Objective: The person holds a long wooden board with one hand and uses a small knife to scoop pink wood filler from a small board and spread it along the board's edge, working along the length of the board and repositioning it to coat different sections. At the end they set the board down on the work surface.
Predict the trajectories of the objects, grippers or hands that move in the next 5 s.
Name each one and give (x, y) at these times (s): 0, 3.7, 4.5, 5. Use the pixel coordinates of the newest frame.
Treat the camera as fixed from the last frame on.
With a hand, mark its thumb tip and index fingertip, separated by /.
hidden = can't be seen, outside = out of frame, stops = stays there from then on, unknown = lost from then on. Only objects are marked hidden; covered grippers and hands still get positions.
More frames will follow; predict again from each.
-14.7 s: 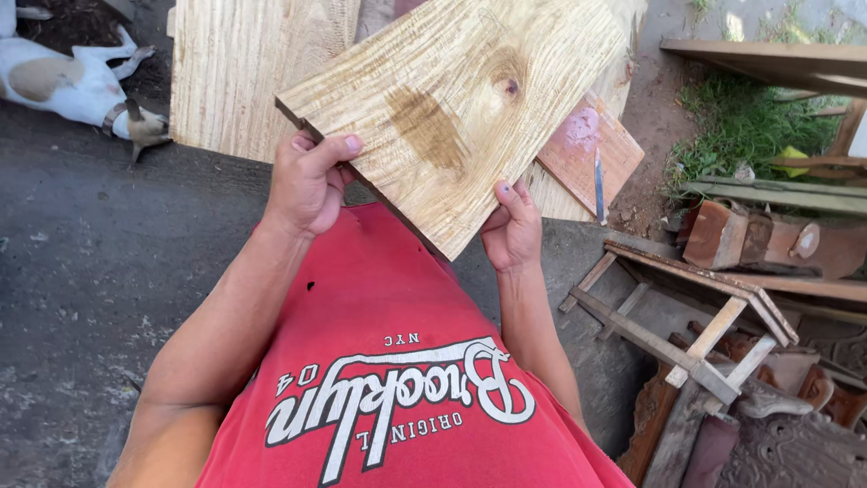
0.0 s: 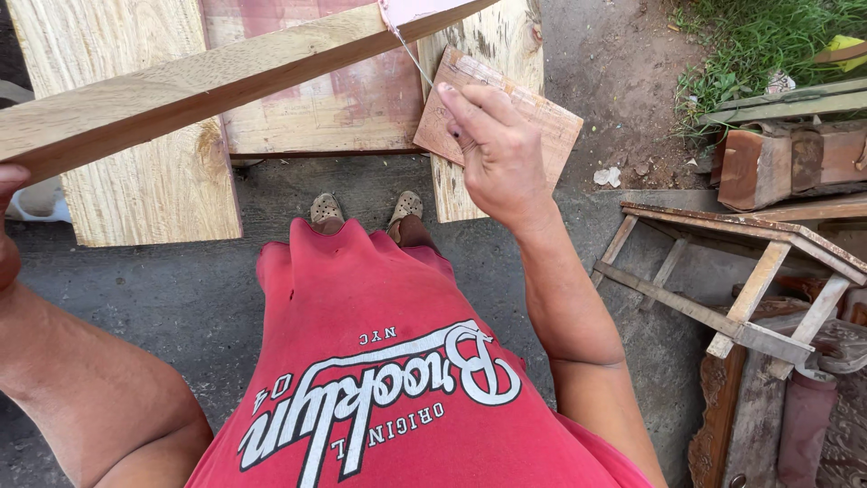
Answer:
small knife: (423, 75) (527, 148) (515, 139) (483, 75)
right hand: (463, 118)/(449, 85) (533, 166)/(533, 154) (525, 151)/(522, 137) (494, 120)/(497, 97)

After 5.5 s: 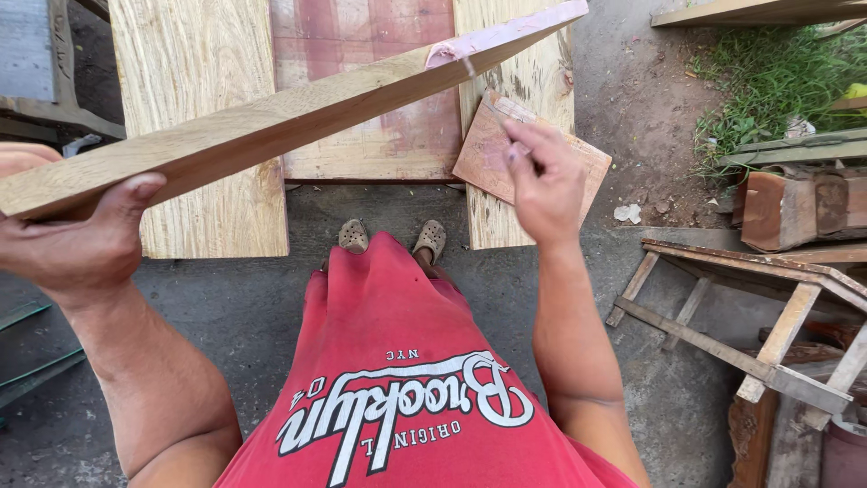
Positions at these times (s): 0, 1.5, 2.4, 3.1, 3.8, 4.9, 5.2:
long wooden board: (312, 111) (337, 105) (334, 108) (347, 105) (349, 97) (349, 88) (354, 84)
small knife: (488, 102) (437, 126) (403, 151) (434, 112) (370, 144) (397, 99) (306, 145)
left hand: (164, 190)/(72, 182) (201, 172)/(121, 165) (221, 164)/(131, 154) (240, 160)/(144, 154) (251, 138)/(160, 129) (264, 128)/(172, 126) (261, 129)/(171, 122)
right hand: (506, 149)/(504, 124) (466, 152)/(459, 131) (441, 181)/(428, 159) (468, 150)/(457, 130) (417, 186)/(400, 157) (429, 140)/(413, 114) (355, 195)/(337, 172)

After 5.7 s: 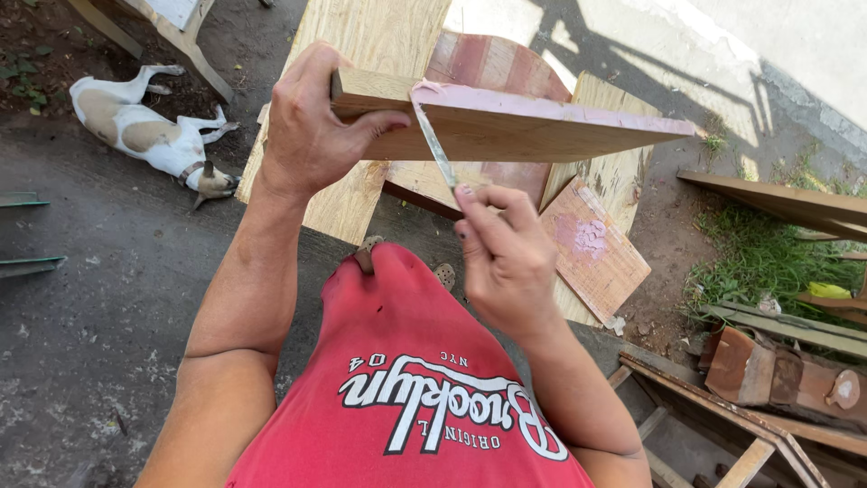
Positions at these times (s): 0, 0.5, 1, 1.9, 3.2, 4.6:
long wooden board: (504, 125) (510, 125) (511, 122) (510, 116) (496, 140) (455, 149)
small knife: (440, 156) (427, 152) (457, 147) (387, 141) (539, 163) (625, 194)
left hand: (410, 121)/(350, 84) (415, 119)/(354, 88) (415, 113)/(347, 86) (420, 119)/(358, 81) (371, 144)/(324, 111) (335, 163)/(311, 140)
right hand: (469, 209)/(465, 179) (456, 214)/(451, 178) (476, 205)/(468, 167) (424, 224)/(412, 179) (555, 208)/(556, 182) (619, 225)/(624, 204)

